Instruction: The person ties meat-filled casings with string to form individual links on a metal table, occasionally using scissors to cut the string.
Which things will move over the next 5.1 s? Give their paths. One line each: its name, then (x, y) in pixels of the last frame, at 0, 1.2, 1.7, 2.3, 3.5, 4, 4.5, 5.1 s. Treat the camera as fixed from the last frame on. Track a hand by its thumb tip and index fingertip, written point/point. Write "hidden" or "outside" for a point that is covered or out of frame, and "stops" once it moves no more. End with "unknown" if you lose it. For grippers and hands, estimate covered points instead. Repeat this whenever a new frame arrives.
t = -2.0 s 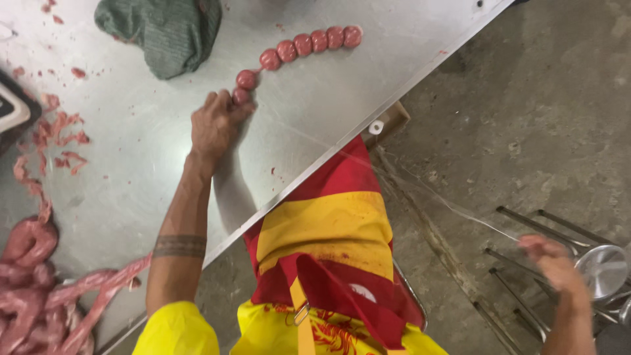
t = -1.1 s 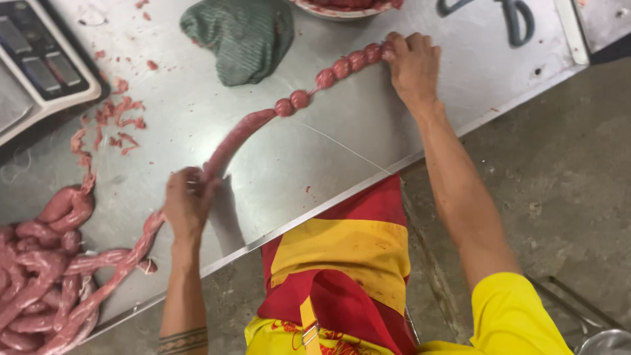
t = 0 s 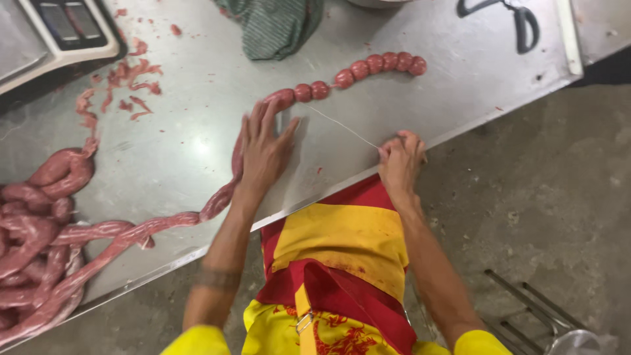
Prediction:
chain of tied sausage links: (344, 78) (338, 76) (331, 71) (333, 72) (322, 79) (333, 90) (328, 94) (321, 85)
long meat-filled casing: (238, 173) (188, 221) (215, 206) (212, 199) (185, 223) (213, 213) (215, 208) (203, 211)
thin white string: (350, 130) (370, 181) (369, 114) (367, 191) (381, 202) (382, 206) (383, 211) (386, 115)
left hand: (284, 143)/(290, 120) (288, 104)/(297, 99) (277, 111)/(253, 73) (275, 105)/(275, 89) (263, 129)/(267, 116) (259, 150)/(227, 122) (248, 141)/(239, 133) (251, 166)/(219, 139)
right hand: (376, 146)/(387, 137) (476, 293)/(466, 293) (403, 79)/(412, 71) (492, 295)/(477, 282) (508, 282)/(493, 272) (430, 96)/(441, 79) (458, 251)/(449, 241) (497, 90)/(505, 78)

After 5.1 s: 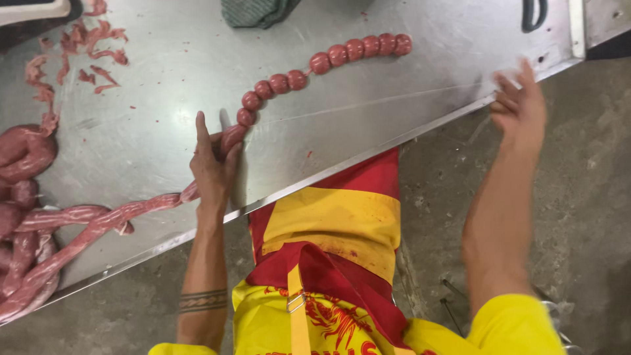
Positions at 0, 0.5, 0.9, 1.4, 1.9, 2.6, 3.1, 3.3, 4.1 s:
chain of tied sausage links: (319, 63) (320, 68) (314, 61) (321, 69) (333, 55) (335, 53) (336, 51) (336, 58) (316, 58)
long meat-filled casing: (187, 193) (173, 195) (172, 191) (170, 194) (162, 171) (166, 175) (168, 172) (165, 174) (160, 183)
thin white string: (385, 100) (326, 170) (366, 193) (358, 172) (423, 172) (380, 113) (368, 167) (369, 179) (359, 114)
left hand: (239, 147)/(205, 116) (228, 140)/(218, 129) (242, 144)/(250, 129) (242, 145)/(232, 138) (221, 88)/(220, 98) (238, 108)/(236, 112) (234, 111)/(230, 118) (225, 107)/(222, 114) (233, 125)/(229, 134)
right hand: (501, 81)/(510, 67) (337, 218)/(333, 193) (489, 256)/(482, 248) (420, 95)/(450, 61) (460, 198)/(446, 199) (460, 99)/(492, 61) (554, 125)/(564, 99) (470, 155)/(480, 130) (422, 78)/(448, 60)

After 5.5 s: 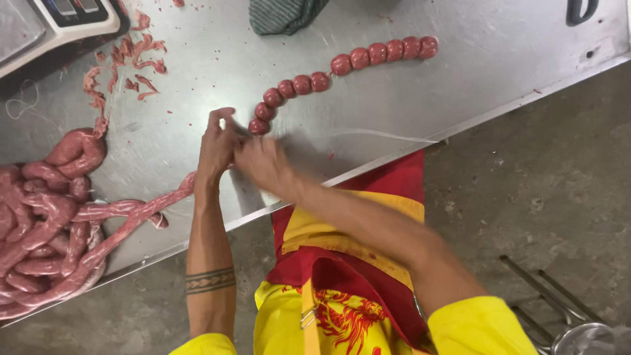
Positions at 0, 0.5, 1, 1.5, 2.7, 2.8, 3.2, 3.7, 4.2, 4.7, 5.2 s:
chain of tied sausage links: (340, 65) (337, 79) (312, 73) (303, 78) (310, 78) (311, 85) (109, 115) hidden hidden hidden hidden
long meat-filled casing: (179, 192) (184, 210) (199, 186) (167, 203) (152, 222) (152, 222) (152, 222) (152, 222) (206, 197) (240, 110) (298, 89)
thin white string: (380, 134) (431, 262) (556, 90) (382, 112) (382, 112) (382, 112) (382, 112) (382, 112) (440, 125) (487, 136) hidden
dark-handled scissors: (580, 8) (580, 8) (580, 8) (519, 20) (506, 48) (511, 21) outside stops
left hand: (232, 114)/(230, 108) (248, 123)/(244, 116) (241, 136)/(224, 128) (231, 144)/(208, 135) (287, 119)/(266, 84) (299, 101)/(286, 77) (84, 115)/(80, 101) (182, 213)/(155, 192) (213, 199)/(177, 206) (308, 11)/outside unknown
right hand: (248, 155)/(245, 146) (501, 266)/(493, 263) outside/(584, 15) (499, 22)/(535, 24) (501, 68)/(526, 60) (506, 47)/(529, 33) (462, 40)/(476, 27) (292, 134)/(267, 114) (331, 171)/(323, 149) (564, 178)/(550, 175) (436, 144)/(435, 133)

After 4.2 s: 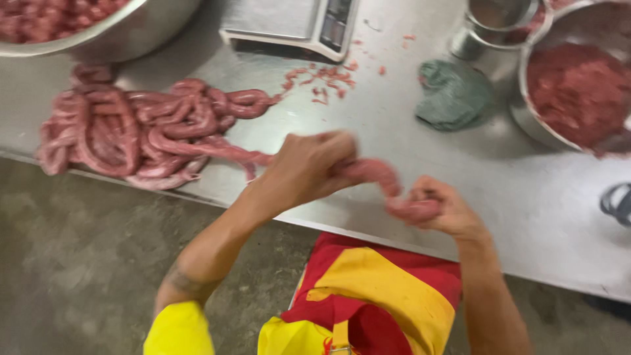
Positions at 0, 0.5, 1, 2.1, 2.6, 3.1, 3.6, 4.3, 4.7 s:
long meat-filled casing: (350, 171) (344, 149) (419, 157) (359, 159) (379, 172) (353, 167) (381, 152) (361, 168) (368, 151)
thin white string: (482, 261) (513, 299) hidden hidden hidden hidden hidden hidden (422, 230)
left hand: (358, 174)/(335, 161) (440, 123)/(437, 109) unknown
right hand: (414, 223)/(417, 204) outside (487, 265)/(489, 257) (456, 208)/(472, 197) (482, 223)/(488, 216) (436, 212)/(452, 193) (432, 203)/(429, 201) (402, 224)/(416, 206) (431, 233)/(444, 226)

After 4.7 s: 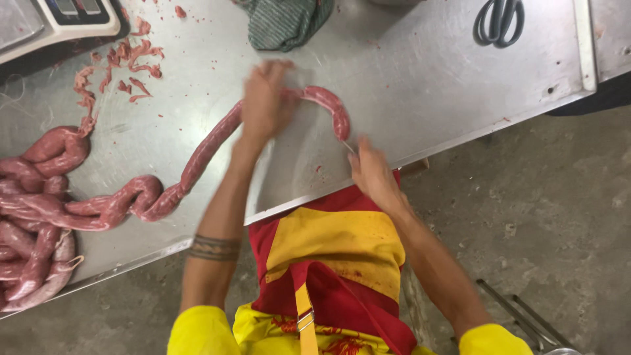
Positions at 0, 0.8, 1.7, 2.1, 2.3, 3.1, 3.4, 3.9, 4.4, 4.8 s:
long meat-filled casing: (225, 126) (220, 110) (226, 106) (226, 109) (228, 111) (229, 113) (230, 118) (231, 114) (233, 115) (238, 114)
thin white string: (349, 148) (352, 165) (342, 145) (344, 164) (347, 163) (332, 173) (333, 172) (306, 178) (363, 157) (358, 162)
left hand: (300, 102)/(295, 75) (334, 138)/(329, 142) (342, 176)/(361, 172) (335, 137)/(331, 136) (320, 146)/(320, 152) (286, 158)/(290, 164) (275, 164)/(265, 167) (295, 156)/(290, 152) (298, 155)/(301, 159) (294, 158)/(296, 160)
right hand: (350, 157)/(359, 143) (373, 182)/(365, 180) (363, 184)/(352, 183) (351, 175)/(343, 174) (378, 177)/(368, 178) (369, 178)/(366, 178) (373, 192)/(363, 188) (315, 182)/(311, 181) (396, 162)/(392, 163) (392, 161)/(389, 162)

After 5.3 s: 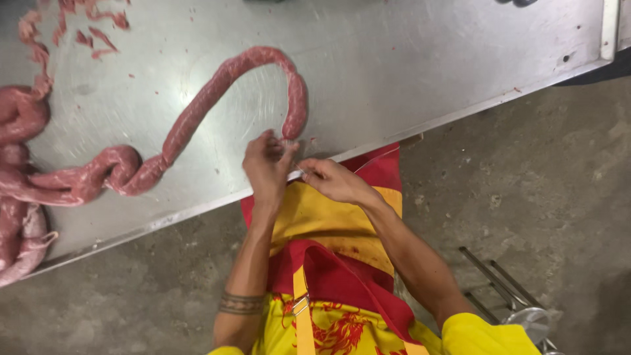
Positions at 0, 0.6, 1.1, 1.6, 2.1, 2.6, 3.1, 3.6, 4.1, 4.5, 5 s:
long meat-filled casing: (217, 85) (206, 97) (203, 150) (256, 91) (257, 89) (255, 109) (242, 109) (245, 121) (246, 108) (250, 109) (265, 103)
thin white string: (365, 163) (355, 144) (393, 158) (367, 125) (388, 122) (386, 133) (390, 129) (409, 140) (399, 139) (400, 95) (400, 95)
left hand: (287, 147)/(274, 136) (250, 150)/(230, 131) (111, 166)/(120, 173) (257, 121)/(237, 100) (378, 85)/(366, 80) (344, 105)/(326, 55) (347, 103)/(320, 56) (246, 149)/(210, 127) (203, 159)/(190, 157) (234, 153)/(221, 142) (232, 154)/(219, 143)
right hand: (308, 172)/(300, 163) (391, 145)/(388, 142) (329, 120)/(329, 98) (379, 76)/(376, 66) (388, 77)/(387, 76) (392, 88)/(390, 84) (397, 77)/(393, 77) (402, 85)/(401, 79) (370, 58)/(361, 29) (214, 158)/(197, 124) (325, 68)/(326, 29)

